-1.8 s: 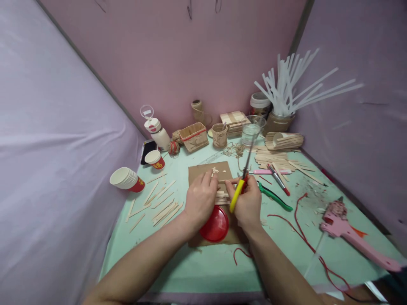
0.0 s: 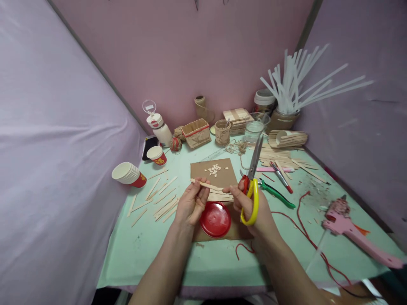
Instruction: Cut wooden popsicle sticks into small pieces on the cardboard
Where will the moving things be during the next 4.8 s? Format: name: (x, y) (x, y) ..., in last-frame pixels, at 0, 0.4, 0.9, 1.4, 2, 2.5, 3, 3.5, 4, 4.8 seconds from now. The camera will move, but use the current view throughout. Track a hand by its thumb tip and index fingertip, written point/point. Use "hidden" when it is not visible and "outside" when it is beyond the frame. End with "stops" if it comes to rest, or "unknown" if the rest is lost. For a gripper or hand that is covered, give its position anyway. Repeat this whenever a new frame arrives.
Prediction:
scissors with red and yellow handles: (252, 177) (245, 183) (245, 188) (248, 200) (260, 222) (267, 236) (270, 240) (272, 242) (296, 288) hidden
wooden popsicle stick: (207, 186) (206, 193) (209, 194) (218, 190) (232, 207) (242, 215) (246, 218) (247, 220) (270, 253) (243, 225)
left hand: (199, 181)/(197, 179) (202, 183)/(200, 184) (214, 192)/(210, 191) (216, 180)/(218, 180) (234, 206)/(240, 216) (244, 217)/(253, 222) (247, 219)/(255, 226) (250, 225)/(259, 231) (288, 256)/(277, 263) (259, 211)/(255, 214)
right hand: (229, 186)/(240, 189) (226, 191)/(234, 198) (219, 204)/(235, 203) (223, 201)/(236, 203) (260, 253)/(267, 229) (266, 274)/(272, 239) (270, 279)/(275, 245) (271, 277)/(277, 248) (286, 297)/(291, 303) unknown

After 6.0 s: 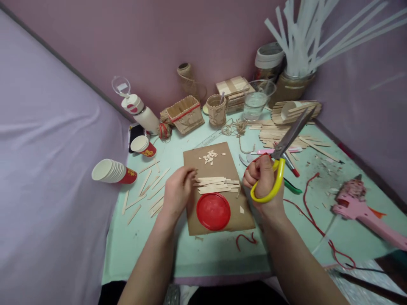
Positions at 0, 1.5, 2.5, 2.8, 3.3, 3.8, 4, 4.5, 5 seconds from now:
scissors with red and yellow handles: (277, 158) (250, 162) (248, 158) (246, 159) (245, 159) (252, 158) (252, 157) (253, 158) (247, 161)
wooden popsicle stick: hidden (178, 186) (202, 185) (200, 181) (205, 166) (215, 173) (214, 173) (220, 181) (218, 189)
left hand: (191, 174)/(196, 173) (180, 184)/(177, 182) (204, 174)/(208, 176) (200, 170)/(202, 172) (196, 169)/(191, 170) (210, 177)/(212, 178) (215, 178)/(212, 179) (220, 185)/(217, 185) (220, 193)/(222, 190)
right hand: (263, 151)/(261, 174) (218, 175)/(234, 176) (220, 171)/(236, 171) (219, 173)/(235, 171) (218, 174)/(234, 172) (223, 170)/(239, 169) (223, 170)/(239, 169) (224, 170)/(239, 169) (220, 173)/(235, 170)

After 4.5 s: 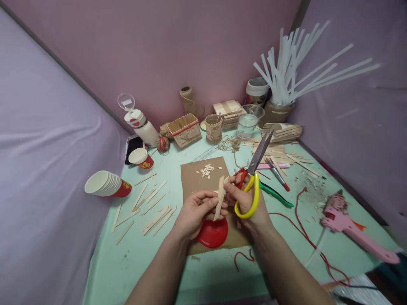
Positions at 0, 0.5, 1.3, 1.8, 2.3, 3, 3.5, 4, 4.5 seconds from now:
left hand: (221, 199)/(217, 199) (221, 206)/(222, 204) (224, 202)/(227, 200) (224, 202)/(230, 204) (224, 200)/(230, 196) (222, 202)/(229, 200) stops

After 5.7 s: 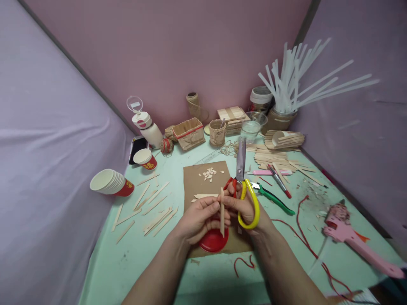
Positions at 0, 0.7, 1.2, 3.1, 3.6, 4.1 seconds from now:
scissors with red and yellow handles: (242, 181) (246, 188) (240, 191) (238, 227) (236, 225) (284, 165)
wooden popsicle stick: (222, 211) (213, 191) (212, 190) hidden hidden (216, 198)
wooden popsicle stick: (223, 213) (213, 191) (212, 190) hidden hidden hidden
left hand: (222, 203)/(227, 206) (212, 194)/(213, 208) (209, 196)/(213, 204) (231, 235)/(236, 232) (240, 244)/(244, 251) (217, 199)/(220, 202)
right hand: (221, 198)/(232, 192) (223, 190)/(236, 193) (217, 195)/(228, 197) (243, 239)/(246, 234) (243, 238)/(245, 232) (286, 173)/(290, 169)

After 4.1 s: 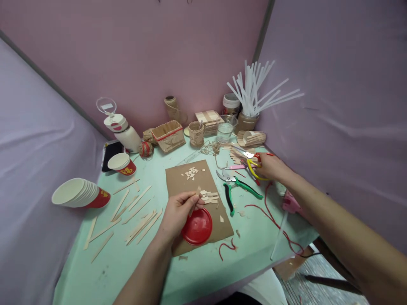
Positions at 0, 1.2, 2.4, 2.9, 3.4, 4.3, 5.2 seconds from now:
green-handled pruning shears: (233, 184) (236, 192) (254, 227) (247, 228) (249, 230) (254, 235) (285, 247)
wooden popsicle stick: (199, 193) (209, 217) (227, 212) (224, 214) (226, 216) (231, 222) (255, 235)
left hand: (200, 193)/(202, 196) (215, 204)/(219, 210) (226, 214)/(232, 216) (219, 215)/(229, 213) (219, 216)/(230, 216) (225, 220)/(238, 223) (260, 233)/(259, 239)
right hand: (254, 165)/(257, 162) (248, 194)/(253, 199) (265, 250)/(248, 210) (258, 245)/(247, 210) (259, 247)/(248, 209) (261, 253)/(249, 217) (292, 281)/(286, 269)

